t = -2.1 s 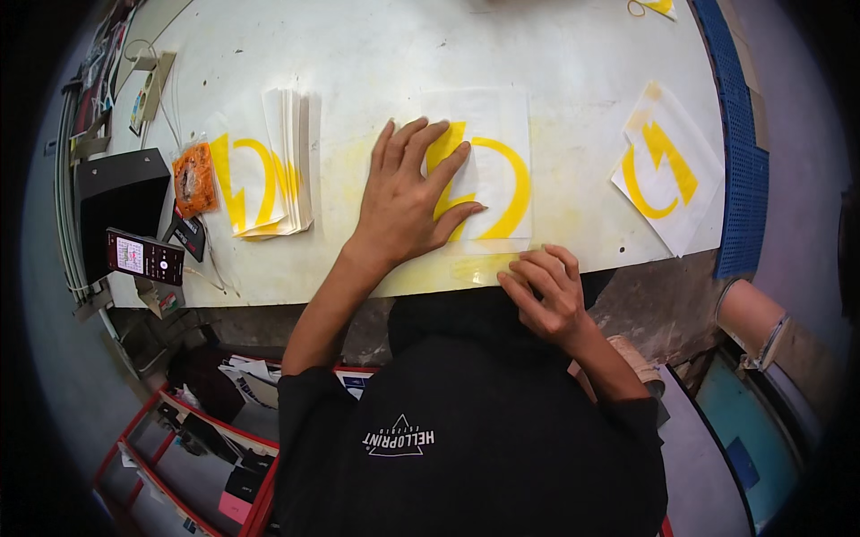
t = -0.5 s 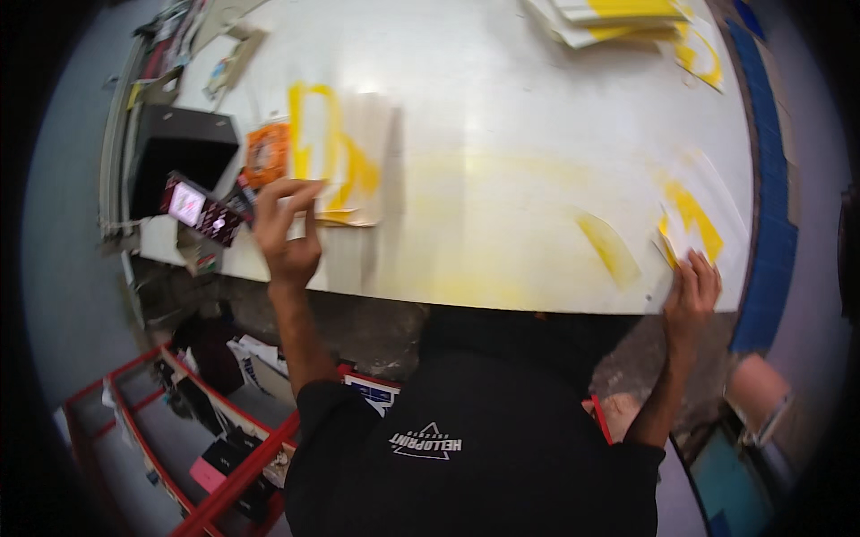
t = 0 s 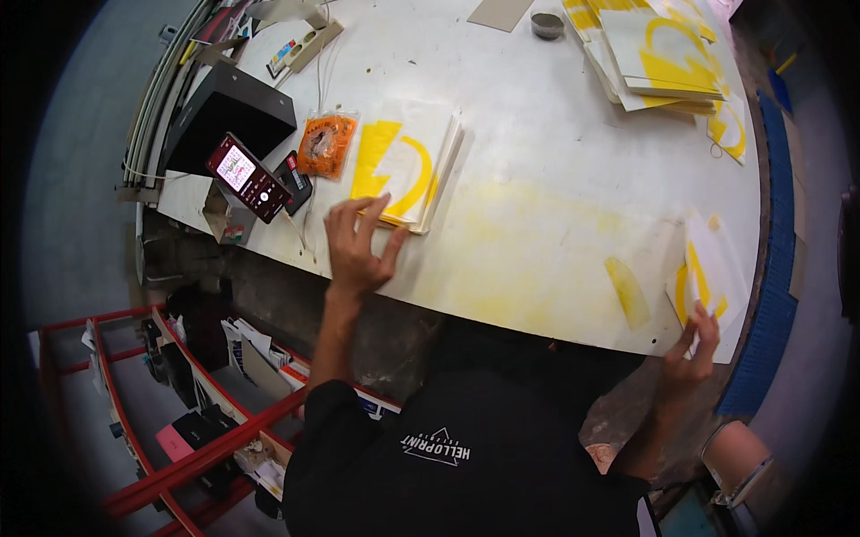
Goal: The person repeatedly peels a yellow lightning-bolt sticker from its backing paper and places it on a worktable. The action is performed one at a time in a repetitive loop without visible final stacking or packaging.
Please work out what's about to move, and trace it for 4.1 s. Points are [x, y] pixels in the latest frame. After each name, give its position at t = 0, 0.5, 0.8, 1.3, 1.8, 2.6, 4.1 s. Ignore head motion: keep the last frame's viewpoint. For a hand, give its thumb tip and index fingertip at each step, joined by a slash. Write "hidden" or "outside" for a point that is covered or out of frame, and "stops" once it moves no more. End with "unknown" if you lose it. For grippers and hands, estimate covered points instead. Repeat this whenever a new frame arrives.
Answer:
white paper bag with yellow lightning logo: [707, 275] [553, 268] [573, 258] [583, 276] [585, 264] [577, 238] [573, 192]
left hand: [406, 229]/[392, 197] [507, 263]/[521, 253] [497, 227]/[518, 241] [512, 227]/[534, 242] [508, 217]/[530, 234] [521, 216]/[530, 211] [514, 164]/[514, 150]
right hand: [691, 321]/[696, 313] [594, 286]/[611, 263] [622, 277]/[627, 281] [621, 303]/[634, 302] [604, 298]/[607, 270] [613, 268]/[609, 258] [612, 232]/[613, 214]

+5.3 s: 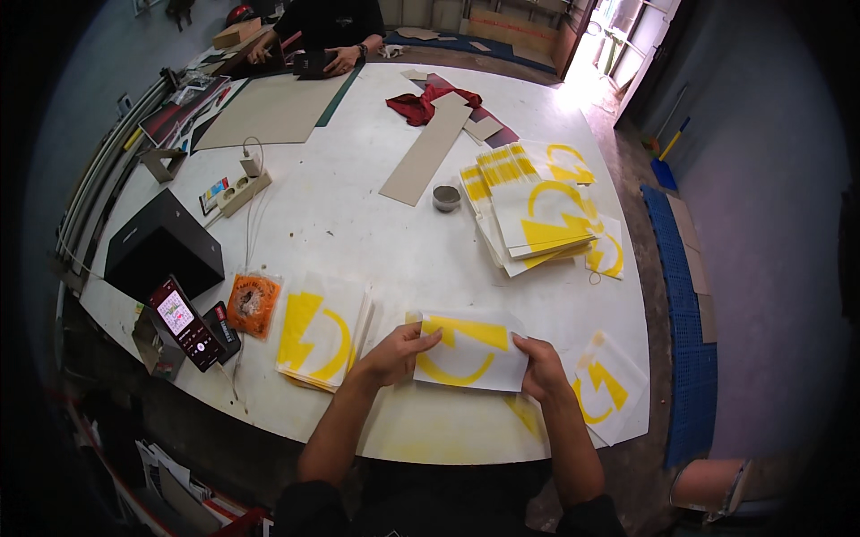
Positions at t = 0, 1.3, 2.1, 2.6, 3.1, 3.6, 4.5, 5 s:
white paper bag with yellow lightning logo: [468, 352] [461, 321] [458, 335] [458, 331] [461, 331] [481, 343] [482, 346] [472, 345]
left hand: [436, 331]/[447, 331] [449, 367]/[460, 353] [436, 398]/[432, 363] [433, 398]/[422, 361] [431, 397]/[413, 358] [452, 428]/[439, 395] [432, 398]/[431, 384] [427, 401]/[428, 308]
right hand: [516, 334]/[499, 339] [504, 352]/[517, 336] [456, 391]/[452, 372] [453, 391]/[449, 370] [445, 394]/[444, 370] [433, 370]/[439, 335] [438, 347]/[436, 319] [430, 348]/[438, 302]

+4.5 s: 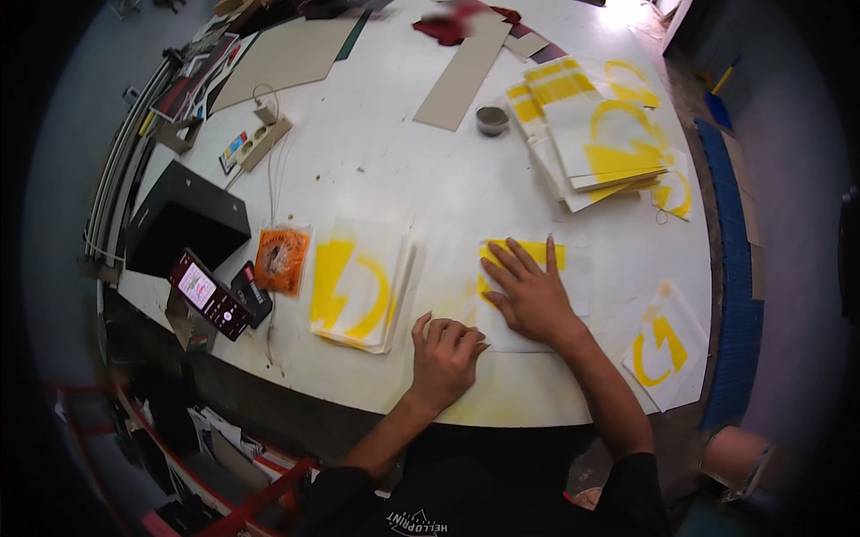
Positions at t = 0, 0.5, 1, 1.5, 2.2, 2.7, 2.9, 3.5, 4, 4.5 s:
white paper bag with yellow lightning logo: [533, 293] [523, 291] [523, 287] [512, 296] [513, 295] [525, 328] [525, 329] [523, 331] [513, 330] [511, 330]
translucent yellow plastic scraper: [583, 376] [583, 376] [583, 376] [599, 387] [559, 346] [509, 306] [569, 279] [603, 284] stops
left hand: [478, 352]/[476, 337] [472, 355]/[472, 249] unknown
right hand: [485, 294]/[482, 261] [475, 296]/[483, 242] [474, 373]/[488, 329] [589, 394]/[613, 389] [565, 372]/[564, 359] [523, 327]/[527, 309] [564, 295]/[575, 281] [552, 363]/[549, 344] [537, 381]/[540, 362] [537, 382]/[541, 364]

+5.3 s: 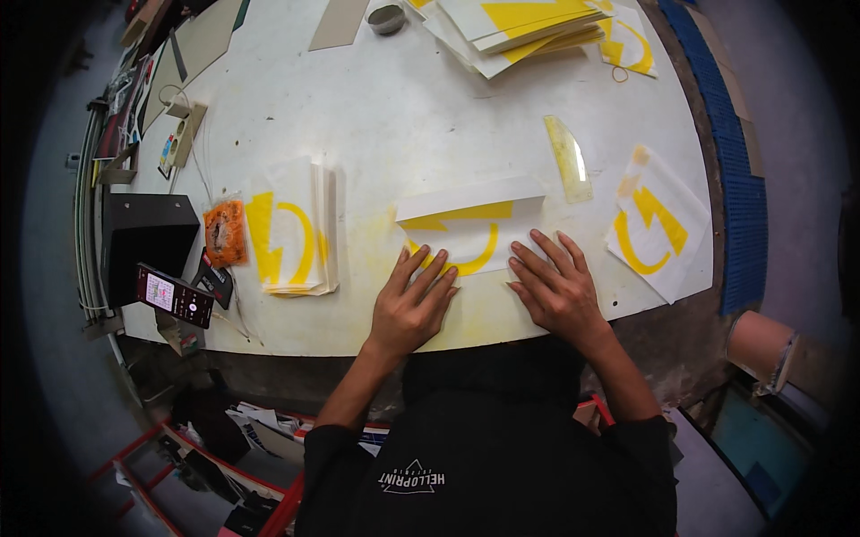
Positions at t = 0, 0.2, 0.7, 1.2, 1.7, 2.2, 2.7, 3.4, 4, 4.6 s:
white paper bag with yellow lightning logo: [470, 231] [470, 231] [470, 230] [472, 230] [476, 234] [469, 240] [488, 238] [487, 237] [477, 219] [483, 217]
translucent yellow plastic scraper: [567, 158] [567, 158] [567, 158] [567, 158] [567, 158] [567, 158] [567, 158] [554, 196] [489, 215] [475, 325]
left hand: [448, 290]/[453, 272] [447, 290]/[453, 272] [451, 296]/[450, 270] [431, 301]/[429, 273] [500, 307]/[480, 264] [471, 278]/[474, 243] [472, 272]/[444, 218] [474, 272]/[433, 223] [454, 178]/[455, 153] [472, 229]/[473, 177]
right hand: [516, 284]/[515, 263] [516, 284]/[515, 264] [511, 281]/[513, 263] [478, 284]/[477, 263] [518, 272]/[527, 248] [475, 199]/[472, 187] [539, 224]/[558, 191] [550, 229]/[556, 206] [518, 225]/[511, 210] [511, 332]/[497, 321]

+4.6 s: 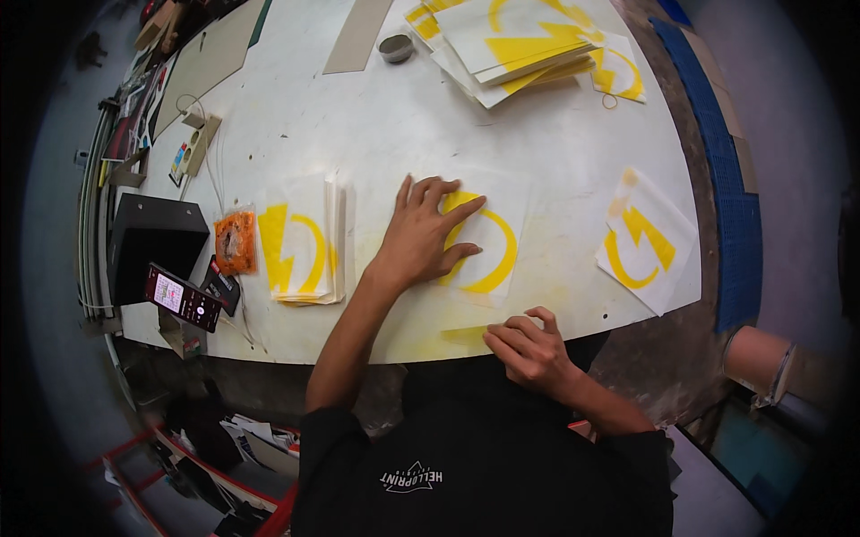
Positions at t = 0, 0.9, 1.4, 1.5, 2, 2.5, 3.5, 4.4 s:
white paper bag with yellow lightning logo: [481, 235] [479, 229] [456, 205] [395, 185] [299, 245] stops
white paper bag with yellow lightning logo: [645, 240] [645, 240] [640, 231] [637, 227] [642, 225] [512, 235] [484, 247] [451, 231]
translucent yellow plastic scraper: [473, 336] [551, 258] [552, 272] stops
left hand: [471, 246]/[472, 197] [474, 298]/[484, 219] [441, 253]/[441, 247] [345, 227]/[343, 221] [307, 294]/[307, 286] [411, 293]/[406, 238] [417, 236]/[434, 232] [393, 229]/[380, 214]
right hand: [507, 343]/[494, 332] [561, 271]/[564, 251] [625, 283]/[635, 257] [625, 283]/[631, 263] [637, 271]/[641, 269] [517, 293]/[508, 282] [547, 237]/[536, 233] [509, 197]/[493, 196]

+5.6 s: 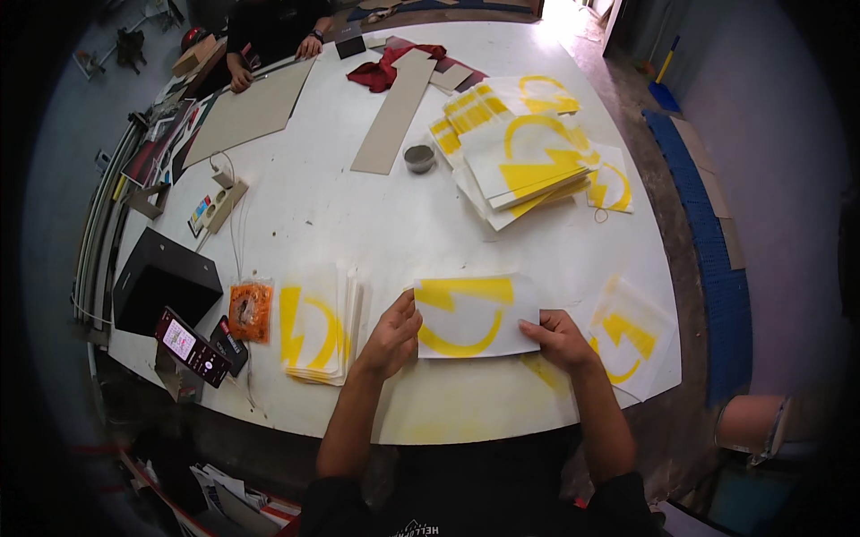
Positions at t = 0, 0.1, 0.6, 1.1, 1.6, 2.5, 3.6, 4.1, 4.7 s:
white paper bag with yellow lightning logo: [474, 317] [475, 310] [461, 287] [467, 291] [461, 296] [488, 310] [483, 312] [479, 308] [479, 306]
left hand: [420, 313]/[432, 288] [428, 328]/[440, 300] [432, 308]/[411, 295] [455, 344]/[462, 327] [468, 377]/[457, 336] [468, 400]/[450, 361] [452, 374]/[447, 357] [448, 371]/[430, 279] [447, 373]/[427, 274]
right hand: [522, 320]/[506, 320] [522, 312]/[506, 316] [502, 308]/[508, 303] [507, 331]/[515, 311] [477, 364]/[475, 342] [439, 337]/[439, 301] [441, 310]/[435, 271] [438, 317]/[428, 258] [476, 383]/[482, 344]

